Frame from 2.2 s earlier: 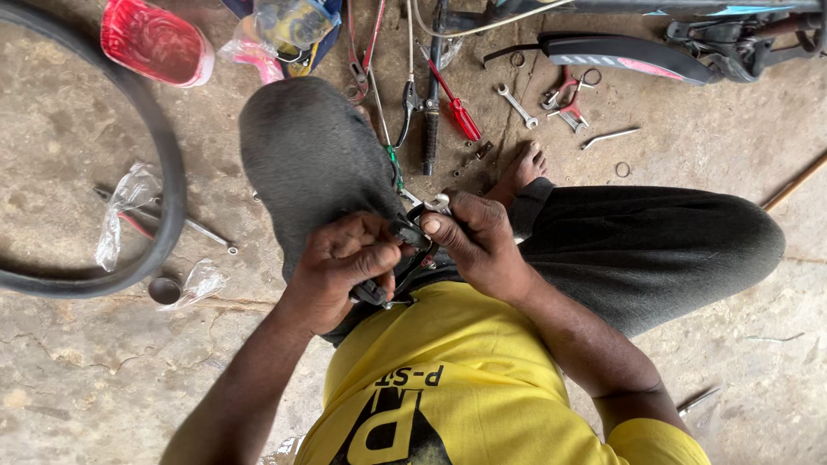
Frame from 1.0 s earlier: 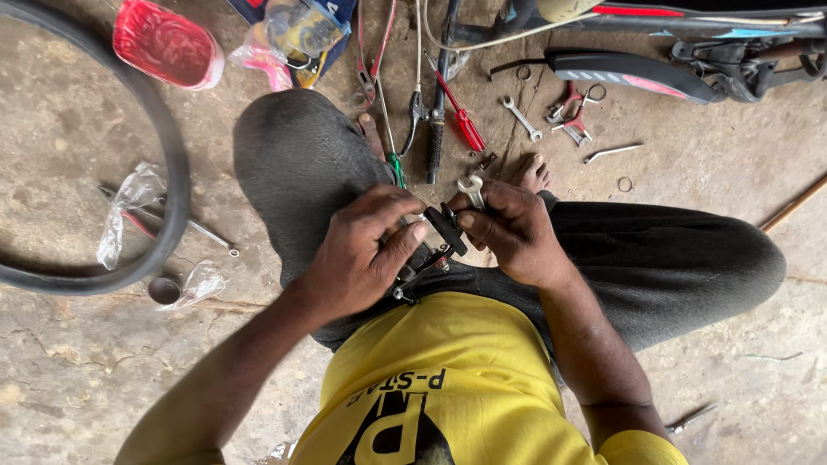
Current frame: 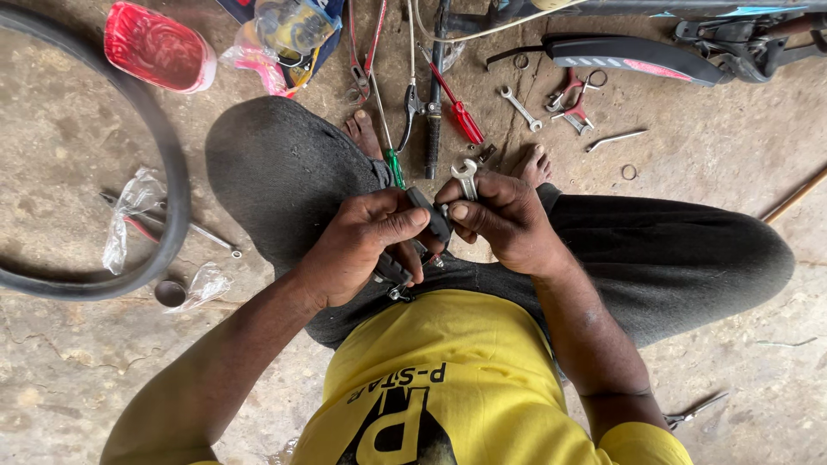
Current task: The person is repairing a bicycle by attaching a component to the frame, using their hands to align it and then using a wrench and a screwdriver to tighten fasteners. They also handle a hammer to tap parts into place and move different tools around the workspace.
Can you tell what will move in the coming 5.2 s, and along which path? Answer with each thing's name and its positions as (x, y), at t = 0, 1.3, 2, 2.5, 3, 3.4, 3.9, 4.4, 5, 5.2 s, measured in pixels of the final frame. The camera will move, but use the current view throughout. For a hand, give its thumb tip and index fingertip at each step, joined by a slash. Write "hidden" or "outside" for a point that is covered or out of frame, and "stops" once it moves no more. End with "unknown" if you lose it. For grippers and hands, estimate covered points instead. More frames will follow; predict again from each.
bicycle brake caliper: (416, 243) (407, 245) (436, 224) (443, 211) (437, 213) (433, 215) (432, 149) (441, 76) (419, 82) (411, 84)
small silver open-end wrench: (467, 181) (457, 182) (466, 199) (469, 210) hidden hidden hidden (461, 239) stops
left hand: (420, 211)/(434, 225) (400, 203)/(426, 227) (442, 205)/(452, 214) (449, 198)/(450, 211) (467, 249)/(458, 242) (461, 232)/(457, 217) (380, 80)/(419, 121) (424, 135)/(436, 90) (377, 110)/(414, 35) (419, 140)/(386, 19)
right hand: (454, 210)/(440, 204) (441, 200)/(431, 194) (476, 222)/(469, 183) (501, 250)/(490, 229) (426, 255)/(417, 226) (390, 133)/(386, 122) (507, 97)/(456, 115) (457, 122)/(451, 123) (432, 177)/(472, 126) (492, 132)/(473, 128)

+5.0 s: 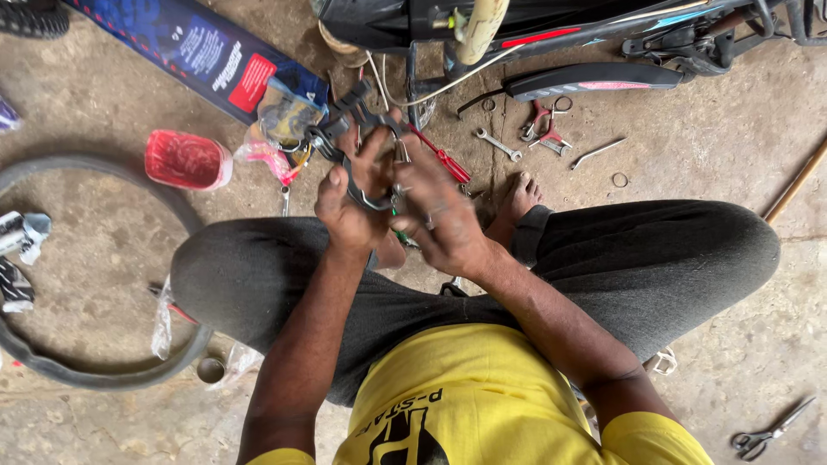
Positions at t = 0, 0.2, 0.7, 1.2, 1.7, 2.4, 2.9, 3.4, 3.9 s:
bicycle brake caliper: (362, 145) (360, 147) (372, 148) (374, 147) (380, 150) (374, 153) (367, 138) (365, 121) (326, 69)
left hand: (332, 173)/(360, 107) (370, 190)/(334, 100) (388, 194)/(350, 107) (395, 186)/(347, 102) (398, 184)/(346, 103) (316, 158)/(346, 108) (348, 120)/(365, 110) (313, 92)/(305, 89) (309, 44)/(300, 56)
right hand: (391, 218)/(402, 172) (447, 170)/(434, 169) (436, 183)/(431, 172) (438, 190)/(434, 170) (434, 177)/(424, 172) (457, 155)/(446, 141) (433, 128)/(402, 142) (414, 122)/(399, 135) (540, 80)/(536, 59)

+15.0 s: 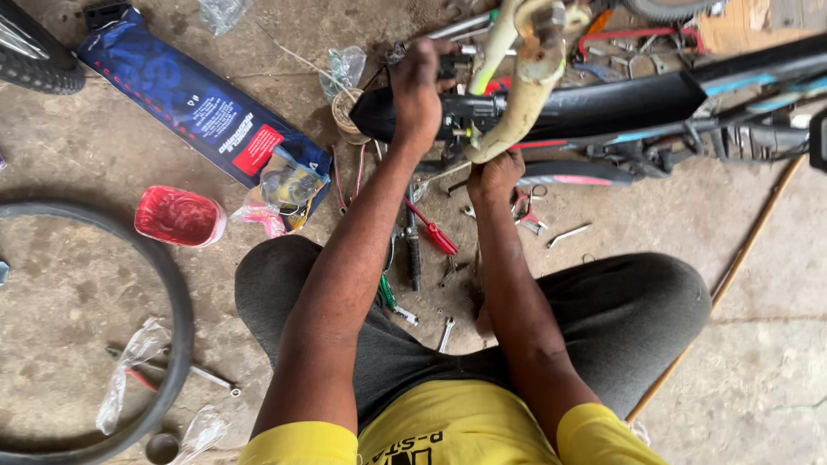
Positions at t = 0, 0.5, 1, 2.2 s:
left hand: (420, 47)/(449, 47) (443, 52)/(451, 47) (430, 48)/(450, 45) (442, 56)/(452, 40)
right hand: (491, 139)/(499, 134) (492, 137)/(497, 137) (487, 142)/(491, 139) (500, 162)/(495, 159)

